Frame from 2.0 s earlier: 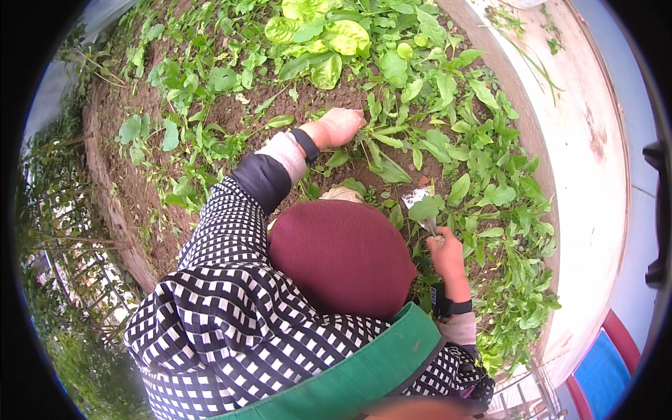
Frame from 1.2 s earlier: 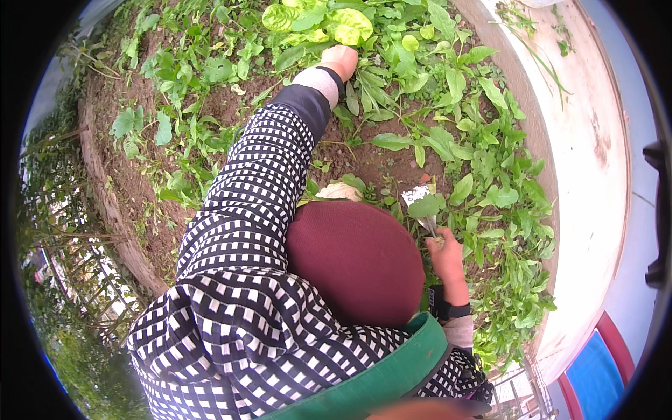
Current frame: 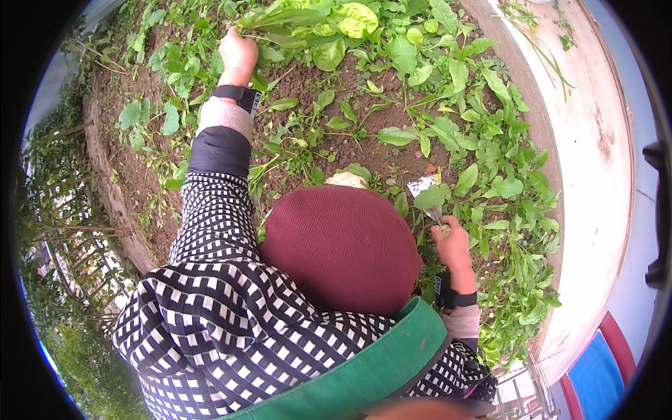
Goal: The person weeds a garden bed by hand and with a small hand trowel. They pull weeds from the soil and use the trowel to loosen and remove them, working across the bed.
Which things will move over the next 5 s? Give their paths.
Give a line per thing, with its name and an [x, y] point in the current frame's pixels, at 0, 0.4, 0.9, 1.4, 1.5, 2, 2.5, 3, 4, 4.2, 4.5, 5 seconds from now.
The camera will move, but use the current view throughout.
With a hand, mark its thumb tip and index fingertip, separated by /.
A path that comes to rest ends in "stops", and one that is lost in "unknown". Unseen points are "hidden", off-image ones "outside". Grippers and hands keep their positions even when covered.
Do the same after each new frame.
bunch of long-leaved weeds: [278, 21] [337, 56] [365, 92] [321, 71] [324, 72] [313, 67] [294, 63] [293, 77] [313, 73] [306, 79] [296, 68] [288, 74]
left hand: [244, 37]/[240, 28] [321, 83]/[322, 71] [332, 88]/[336, 87] [288, 70]/[292, 64] [294, 62]/[298, 55] [285, 61]/[286, 59] [261, 59]/[260, 57] [264, 77]/[266, 78] [287, 77]/[291, 66] [276, 84]/[280, 76] [262, 64]/[256, 58] [258, 70]/[259, 70]

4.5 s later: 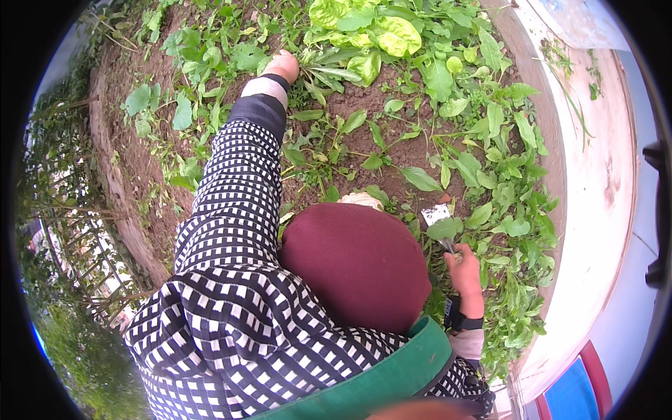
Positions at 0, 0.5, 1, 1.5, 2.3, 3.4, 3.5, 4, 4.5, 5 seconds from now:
small metal hand trowel: [444, 235] [445, 234] [445, 235] [445, 235] [445, 237] [440, 227] [442, 224] [437, 219] [439, 225] [441, 232]
bunch of long-leaved weeds: [320, 71] [311, 77] [310, 80] [304, 75] [301, 64] [276, 40] [267, 38] hidden hidden hidden
left hand: [285, 63]/[279, 55] [281, 69]/[282, 68] [280, 66]/[283, 54] [278, 60]/[278, 61] [274, 55]/[277, 53] [275, 61]/[281, 61] [270, 63]/[277, 61] unknown
right hand: [448, 254]/[456, 248] [446, 255]/[456, 249] [447, 256]/[456, 249] [447, 258]/[456, 250] [447, 258]/[456, 250] [435, 245]/[446, 236] [435, 242]/[446, 233] [433, 233]/[444, 223] [435, 245]/[445, 234] [439, 250]/[449, 245]

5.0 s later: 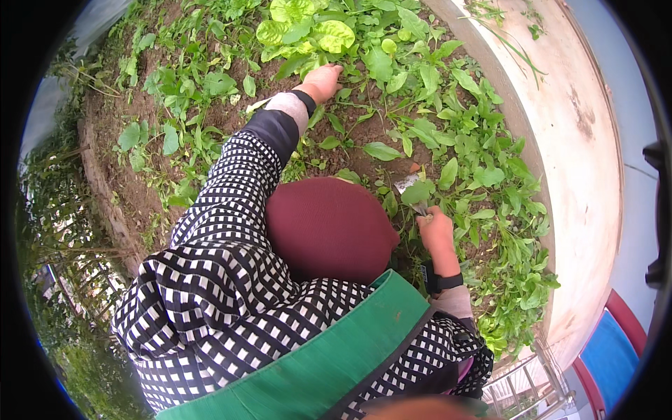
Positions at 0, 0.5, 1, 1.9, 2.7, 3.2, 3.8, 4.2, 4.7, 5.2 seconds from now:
handful of small weed sprigs: hidden hidden hidden hidden hidden [342, 79] [327, 80] [317, 81] [340, 104] [303, 83]
left hand: [340, 82]/[340, 70] [325, 88]/[322, 89] [342, 104]/[346, 97] [335, 119]/[337, 117] [340, 90]/[341, 82] [350, 80]/[344, 75] [353, 87]/[348, 81] [327, 84]/[325, 84] [339, 115]/[342, 101] [314, 89]/[309, 87]

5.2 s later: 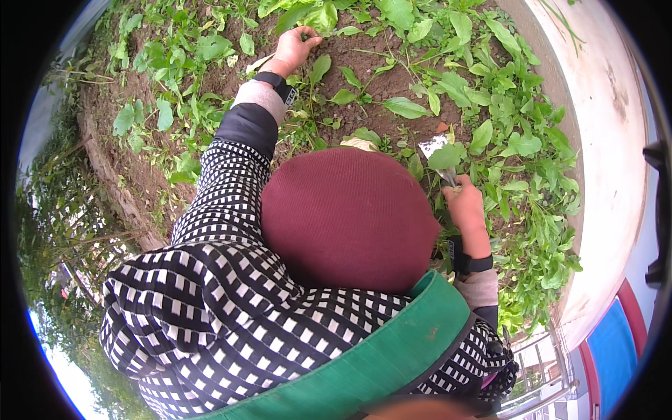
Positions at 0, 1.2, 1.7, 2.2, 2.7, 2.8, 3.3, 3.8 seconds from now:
small metal hand trowel: [444, 168] [443, 165] [381, 147] [358, 129] [351, 125] [351, 125] [339, 126] [359, 130]
handful of small weed sprigs: [309, 36] hidden hidden hidden hidden hidden [312, 101] [284, 88]
left hand: [322, 42]/[317, 39] [323, 101]/[325, 100] [314, 112]/[317, 96] [322, 110]/[324, 106] [316, 108]/[319, 105] [316, 107]/[317, 105] [316, 101]/[313, 98] [292, 88]/[291, 86]
right hand: [446, 190]/[457, 181] [448, 199]/[459, 190] [408, 187]/[411, 174] [372, 146]/[379, 142] [358, 150]/[360, 137] [358, 150]/[359, 136] [342, 137]/[347, 127] [374, 152]/[379, 142]

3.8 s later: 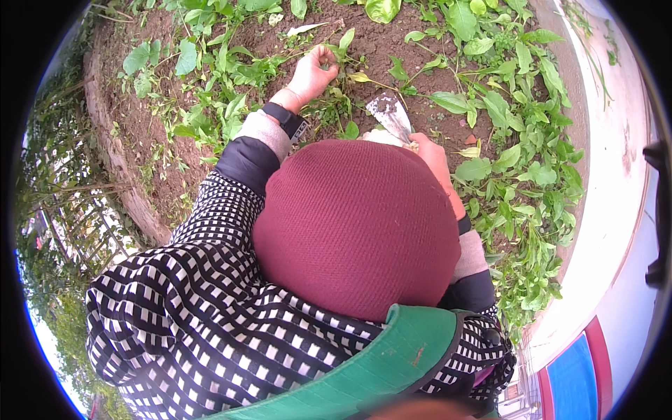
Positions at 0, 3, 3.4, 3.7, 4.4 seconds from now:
small metal hand trowel: [396, 123] hidden hidden hidden [455, 174]
handful of small weed sprigs: [327, 61] [367, 68] [310, 105] [318, 126] [314, 119]
left hand: [335, 63]/[334, 60] [372, 81]/[367, 70] [317, 109]/[321, 111] [322, 135]/[318, 123] [324, 121]/[317, 112]

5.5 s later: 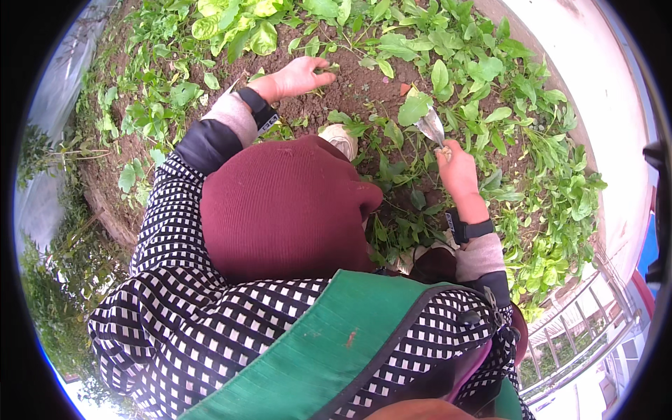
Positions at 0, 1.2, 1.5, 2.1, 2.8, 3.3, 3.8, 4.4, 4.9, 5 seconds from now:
small metal hand trowel: [432, 128] [382, 93] [367, 95] [399, 94] [429, 123] stops
handful of small weed sprigs: [326, 69] [321, 69] [319, 65] [311, 62] [332, 67] [327, 63] [345, 79] [333, 67] [363, 63] [373, 53]
left hand: [328, 82]/[325, 70] [326, 77]/[319, 63] [324, 71]/[316, 64] [319, 70]/[312, 65] [333, 76]/[329, 65] [334, 66]/[331, 63] [353, 92]/[344, 71] [346, 70]/[345, 71] [363, 65]/[362, 56] [367, 57]/[371, 50]
right hand: [439, 154]/[444, 145] [390, 105]/[388, 98] [369, 100]/[368, 92] [415, 121]/[416, 112] [436, 145]/[443, 139] [438, 138]/[443, 133] stops

